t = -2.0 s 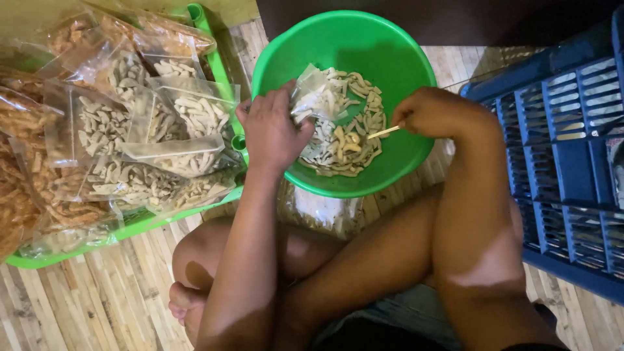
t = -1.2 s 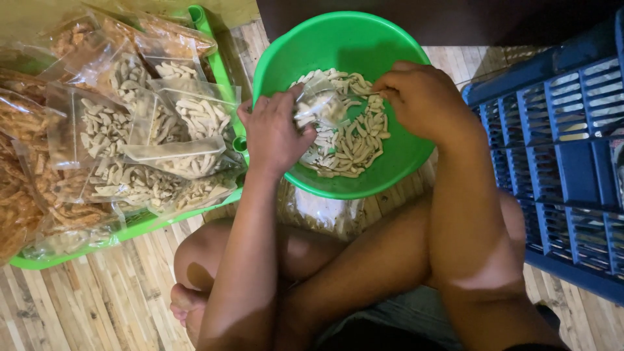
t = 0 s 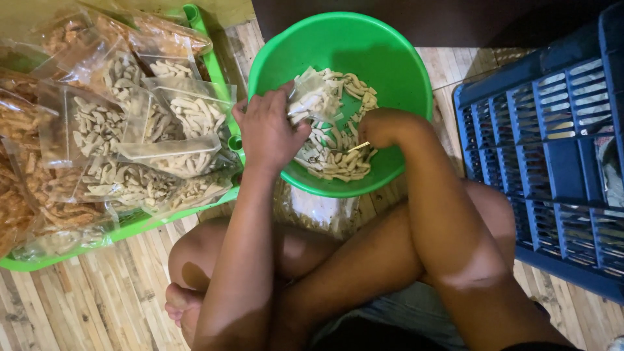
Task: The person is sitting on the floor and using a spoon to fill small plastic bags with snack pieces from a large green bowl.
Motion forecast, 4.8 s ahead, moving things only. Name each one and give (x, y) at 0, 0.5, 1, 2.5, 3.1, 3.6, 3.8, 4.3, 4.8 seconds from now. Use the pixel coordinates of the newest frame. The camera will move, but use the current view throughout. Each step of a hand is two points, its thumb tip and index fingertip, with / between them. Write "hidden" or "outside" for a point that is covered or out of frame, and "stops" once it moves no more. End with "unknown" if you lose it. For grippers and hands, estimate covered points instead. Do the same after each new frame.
metal spoon: (355, 148) (371, 133) (361, 93) (358, 142) (383, 117) (355, 99) (353, 94) (368, 78) (359, 124)
right hand: (376, 136)/(367, 147) (411, 123)/(396, 130) (395, 90)/(384, 90) (375, 131)/(373, 140) (420, 112)/(412, 114) (382, 94)/(377, 92) (385, 88)/(376, 89) (407, 96)/(388, 79) (381, 125)/(379, 131)

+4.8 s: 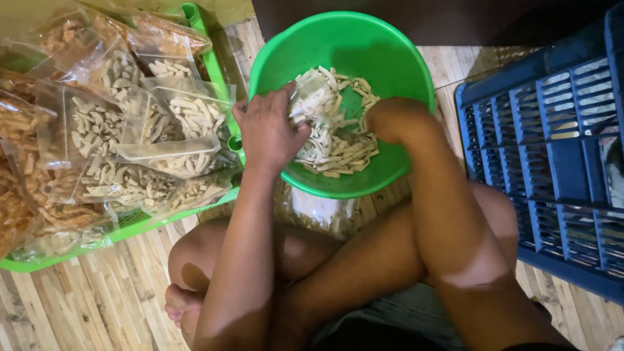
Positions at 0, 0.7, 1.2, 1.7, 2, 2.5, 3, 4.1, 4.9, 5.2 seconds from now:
metal spoon: (359, 125) (361, 140) (387, 99) (351, 102) (377, 89) (368, 98) (352, 89) (363, 99) (383, 92) (391, 94)
small clear plastic bag of pale snacks: (311, 100) (308, 96) (312, 102) (314, 105) (316, 104) (319, 105) (328, 127) (329, 149) (332, 151) (340, 152)
left hand: (301, 128)/(292, 89) (301, 127)/(289, 89) (304, 127)/(297, 91) (305, 129)/(298, 92) (305, 129)/(299, 89) (304, 134)/(299, 90) (314, 154)/(307, 108) (336, 177)/(304, 126) (334, 166)/(299, 139) (373, 187)/(292, 145)
right hand: (381, 125)/(379, 131) (384, 127)/(375, 133) (427, 96)/(419, 98) (381, 99)/(371, 101) (418, 92)/(406, 86) (391, 136)/(381, 135) (358, 111)/(355, 121) (349, 142)/(354, 136) (360, 139)/(362, 137) (366, 137)/(375, 138)

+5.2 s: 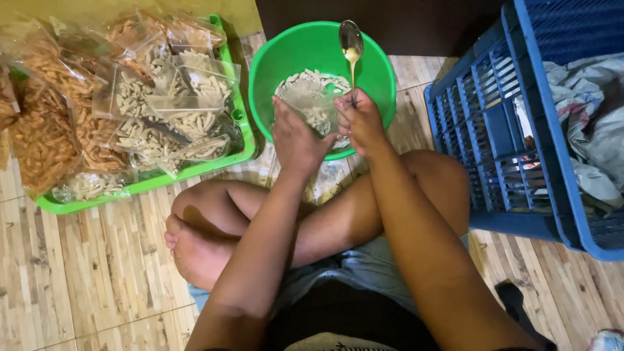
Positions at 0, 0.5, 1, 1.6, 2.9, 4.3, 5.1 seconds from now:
metal spoon: (352, 64) (346, 62) (349, 61) (335, 61) (326, 111) (331, 79) (345, 72)
small clear plastic bag of pale snacks: (313, 107) (311, 94) (305, 96) (308, 97) (297, 102) (308, 91) (304, 93)
left hand: (340, 141)/(275, 98) (334, 129)/(283, 75) (316, 132)/(285, 77) (314, 121)/(290, 78) (300, 121)/(282, 87) (310, 116)/(288, 70) (304, 115)/(285, 74)
right hand: (335, 100)/(342, 101) (333, 101)/(340, 102) (341, 96)/(338, 93) (336, 95)/(336, 97) (336, 113)/(329, 115) (356, 91)/(354, 88) (364, 86)/(364, 88)

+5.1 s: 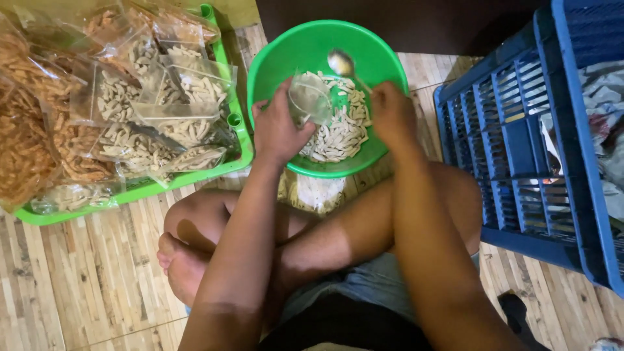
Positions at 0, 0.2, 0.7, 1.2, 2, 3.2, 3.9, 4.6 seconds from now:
metal spoon: (355, 78) (354, 88) (329, 127) (338, 98) (338, 89) (329, 112) (339, 88) (350, 79)
left hand: (309, 125)/(289, 79) (311, 128)/(291, 84) (312, 129)/(285, 88) (303, 121)/(275, 81) (308, 119)/(281, 75) stops
right hand: (375, 94)/(374, 95) (364, 111)/(370, 100) (342, 129)/(333, 132) (352, 105)/(345, 104) (361, 99)/(359, 95) (338, 123)/(332, 114) (356, 99)/(356, 99) (373, 93)/(375, 89)

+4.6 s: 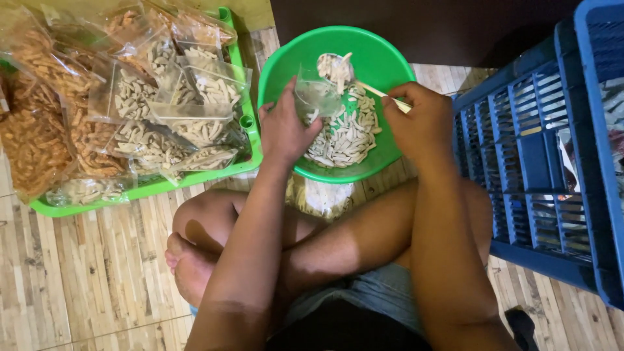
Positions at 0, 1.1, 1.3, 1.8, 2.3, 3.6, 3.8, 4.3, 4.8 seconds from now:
metal spoon: (363, 86) (360, 93) (352, 106) (344, 123) (346, 117) (366, 75) (361, 83) (362, 68) (350, 118)
right hand: (385, 100)/(388, 97) (370, 116)/(375, 104) (366, 120)/(361, 113) (361, 126)/(351, 126) (361, 128)/(356, 125) (394, 92)/(389, 87) (385, 96)/(381, 90) (388, 90)/(386, 85) (367, 125)/(365, 123)

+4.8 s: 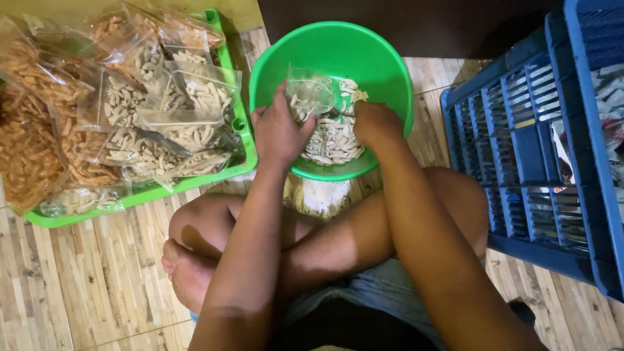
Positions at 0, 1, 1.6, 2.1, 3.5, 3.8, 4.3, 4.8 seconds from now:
metal spoon: (343, 115) (342, 89) (349, 74) (355, 60) (338, 95) (353, 80) (345, 78) (358, 62)
right hand: (361, 121)/(358, 119) (363, 96)/(358, 97) (384, 89)/(375, 83) (383, 84)/(379, 77) (354, 100)/(348, 97) (376, 91)/(370, 88) (381, 94)/(370, 87) (393, 82)/(383, 77)

